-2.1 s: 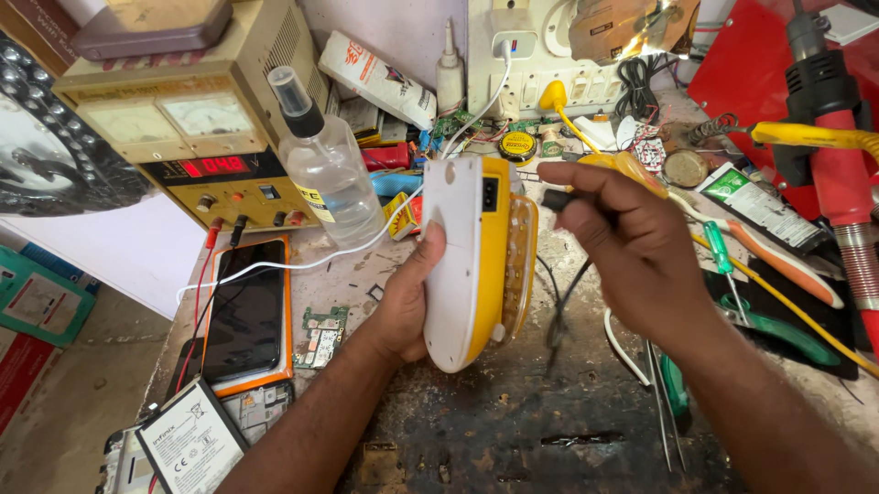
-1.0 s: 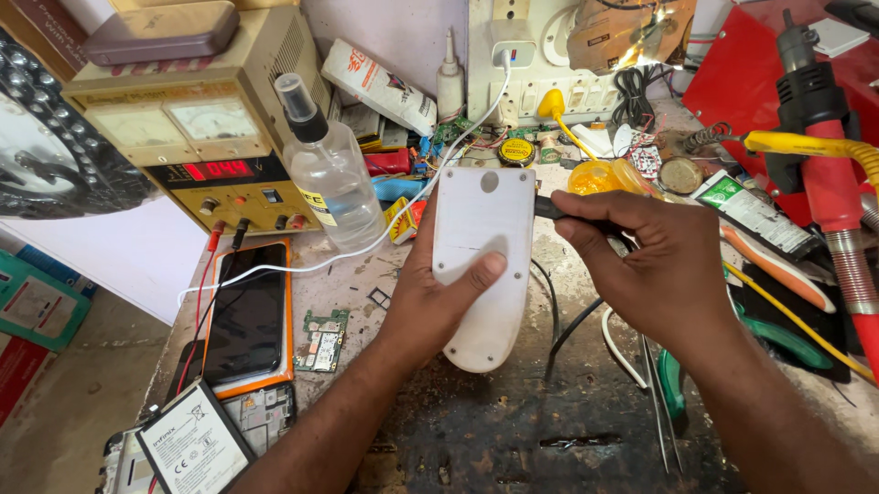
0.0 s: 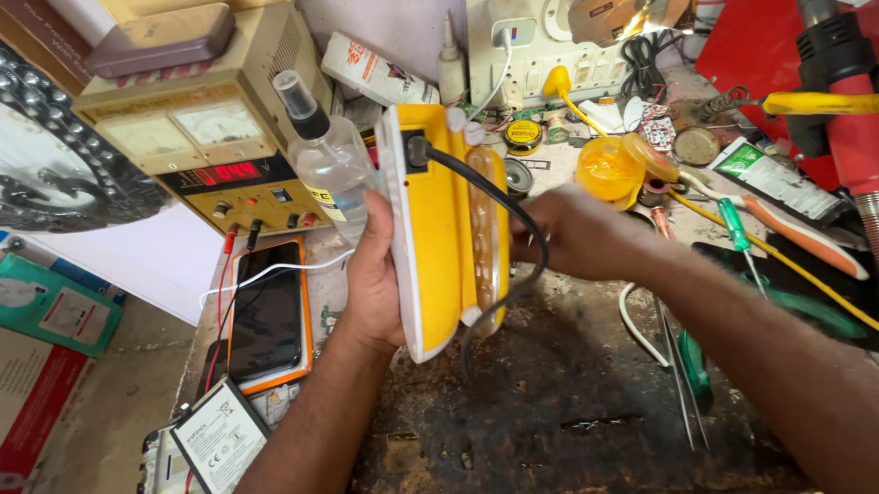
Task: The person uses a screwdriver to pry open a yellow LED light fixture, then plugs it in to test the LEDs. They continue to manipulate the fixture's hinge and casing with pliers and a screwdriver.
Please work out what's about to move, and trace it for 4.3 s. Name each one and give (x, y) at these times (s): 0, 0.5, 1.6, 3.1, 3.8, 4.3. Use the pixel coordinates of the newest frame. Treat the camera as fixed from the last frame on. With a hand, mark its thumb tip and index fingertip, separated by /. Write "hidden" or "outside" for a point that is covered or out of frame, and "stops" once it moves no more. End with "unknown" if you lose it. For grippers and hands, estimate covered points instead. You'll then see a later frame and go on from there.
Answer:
yellow and white folding LED lamp: (439, 231) (444, 227) (464, 229) (510, 223) stops
black power cord: (541, 261) (535, 312) (529, 227) (548, 192) (566, 174) (566, 174)
left hand: (364, 200)/(462, 186) (362, 206)/(470, 183) (420, 211)/(430, 178) (494, 249)/(443, 165) (497, 253)/(443, 181) (511, 250)/(447, 187)
right hand: (520, 254)/(510, 243) (519, 173)/(517, 152) (508, 48)/(496, 40) (500, 17)/(502, 41) (538, 46)/(539, 64) (569, 293)/(603, 186)

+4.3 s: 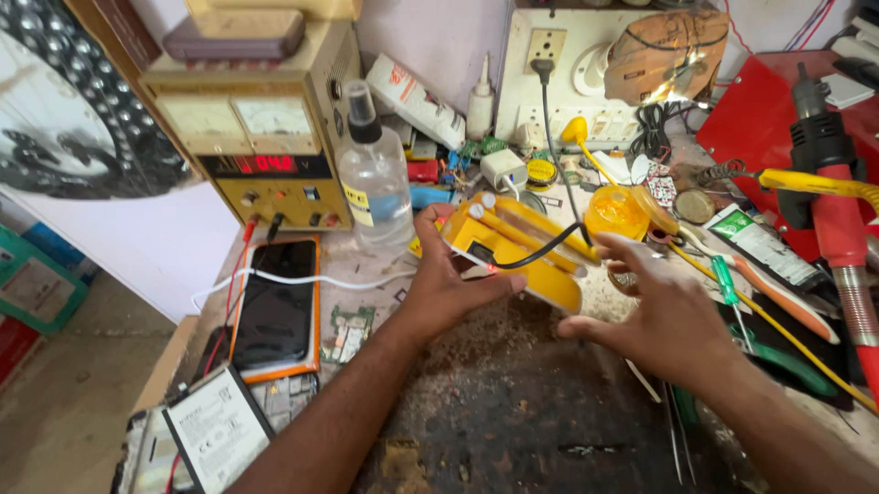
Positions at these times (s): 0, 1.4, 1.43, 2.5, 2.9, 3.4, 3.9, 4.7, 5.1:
yellow and white folding LED lamp: (519, 252) (538, 259) (537, 257) (539, 254) (538, 256) (536, 260) stops
left hand: (518, 279)/(463, 211) (490, 260)/(481, 231) (490, 264)/(482, 232) (482, 264)/(481, 240) (485, 266)/(483, 245) (482, 272)/(483, 249) (485, 289)/(486, 253) (479, 282)/(479, 252) (478, 283)/(482, 254)
right hand: (566, 327)/(607, 232) (594, 296)/(596, 218) (594, 296)/(596, 218) (591, 291)/(597, 217) stops

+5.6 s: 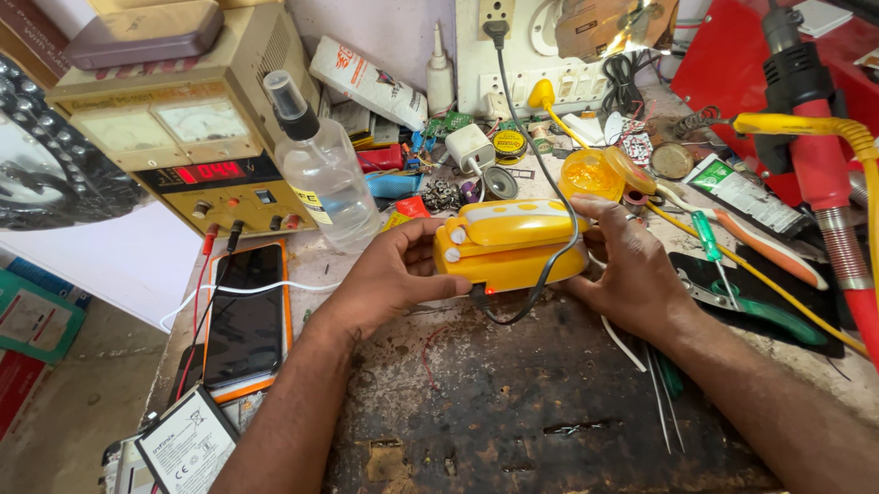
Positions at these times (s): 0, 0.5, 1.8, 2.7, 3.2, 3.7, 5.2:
yellow and white folding LED lamp: (511, 247) (516, 251) (515, 254) (513, 261) (515, 258) (517, 257) (541, 255)
metal tweezers: (663, 394) (663, 394) (663, 394) (663, 394) (678, 367) (709, 363) (555, 304)
left hand: (464, 290)/(462, 232) (472, 315)/(454, 243) (483, 336)/(457, 254) (466, 296)/(466, 266) (473, 291)/(467, 266) (486, 301)/(475, 275) (538, 315)/(528, 296)
right hand: (559, 275)/(577, 204) (565, 287)/(570, 200) (703, 287)/(706, 279) (637, 352)/(666, 348) (707, 404)/(720, 370) (754, 392)/(765, 379) (633, 312)/(638, 310)

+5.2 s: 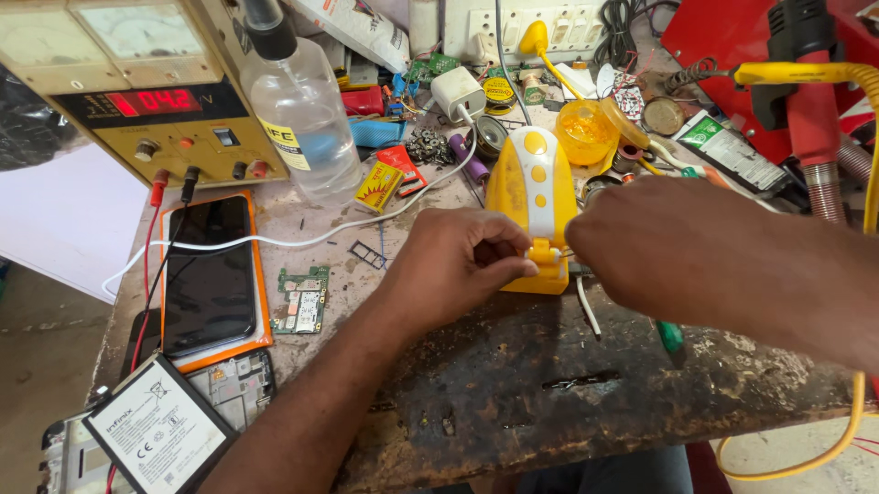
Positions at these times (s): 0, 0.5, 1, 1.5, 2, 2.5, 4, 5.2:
yellow and white folding LED lamp: (533, 209) (541, 210) (532, 219) (519, 218) (529, 181) (517, 171) (534, 166) (543, 166)
metal tweezers: (566, 252) (555, 283) (543, 314) (523, 317) (529, 305) (510, 288) (578, 175) (572, 224)
left hand: (528, 271)/(519, 251) (536, 234)/(509, 216) (598, 207)/(491, 124) (573, 166)/(475, 113) (545, 93)/(526, 132) (519, 73)/(496, 131) (531, 139)/(533, 115) (548, 150)/(539, 130)
right hand: (626, 266)/(629, 264) (624, 274)/(636, 253) (536, 305)/(546, 268) (516, 310)/(533, 272) (516, 303)/(527, 263) (517, 271)/(504, 244) (587, 193)/(555, 180) (565, 197)/(569, 186)

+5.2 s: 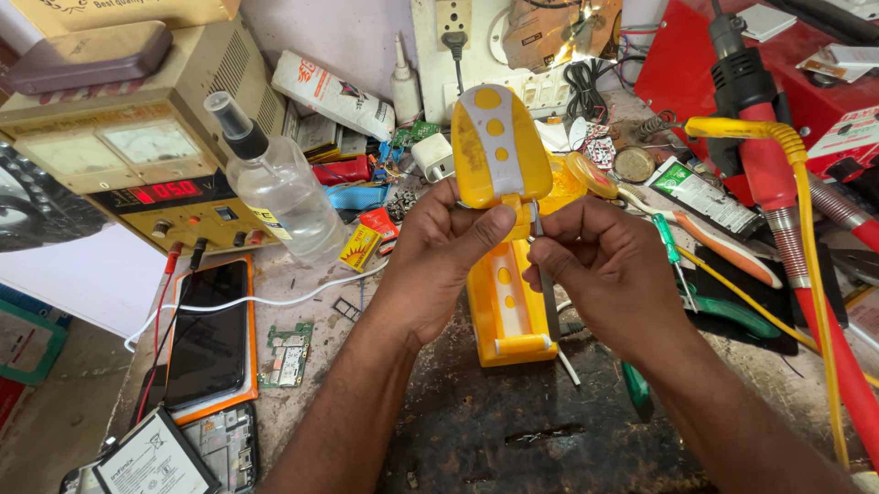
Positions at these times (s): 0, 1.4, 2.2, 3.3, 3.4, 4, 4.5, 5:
metal tweezers: (545, 274) (540, 256) (586, 258) (558, 215) (558, 210) (559, 207) (558, 214) (550, 211)
left hand: (506, 211)/(504, 190) (504, 200)/(509, 181) (499, 191)/(509, 173) (502, 199)/(517, 177) stops
right hand: (537, 249)/(541, 238) (535, 228)/(542, 223) (570, 221)/(556, 208) (562, 221)/(557, 235) (567, 214)/(560, 232) (566, 208)/(565, 233) (563, 222)/(558, 239) (548, 223)/(547, 233)

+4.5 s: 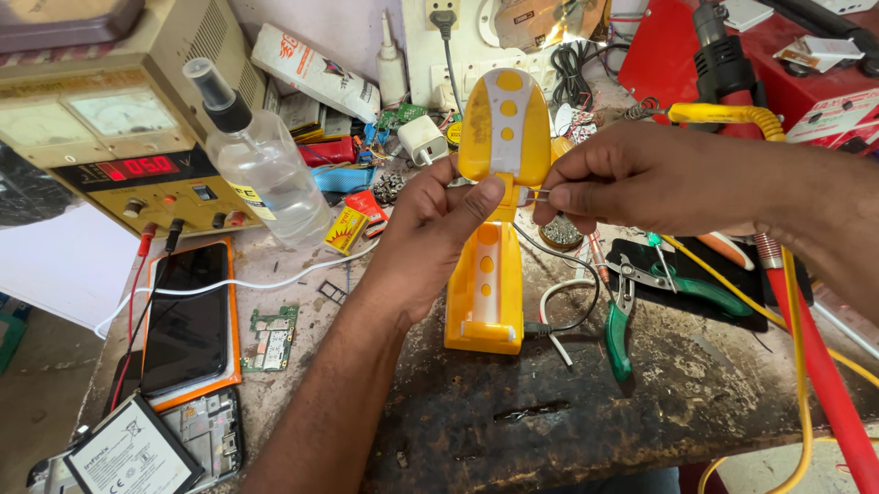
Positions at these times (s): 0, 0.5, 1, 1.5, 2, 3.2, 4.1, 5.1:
metal tweezers: (547, 196) (539, 193) (543, 200) (555, 198) (580, 200) (580, 242) stops
dark-handled pliers: hidden hidden hidden hidden (874, 262) hidden (637, 243) (625, 234)
left hand: (497, 184)/(511, 163) (491, 182)/(504, 163) (508, 189)/(513, 169) (506, 189)/(512, 171) (496, 183)/(504, 160) (483, 182)/(491, 157) (503, 184)/(508, 164) (510, 190)/(519, 167)
right hand: (550, 206)/(544, 223) (536, 206)/(534, 217) (543, 213)/(538, 226) (547, 213)/(544, 211) (566, 209)/(566, 215) (865, 279)/(857, 270) (705, 292)/(668, 236) (658, 276)/(672, 216)

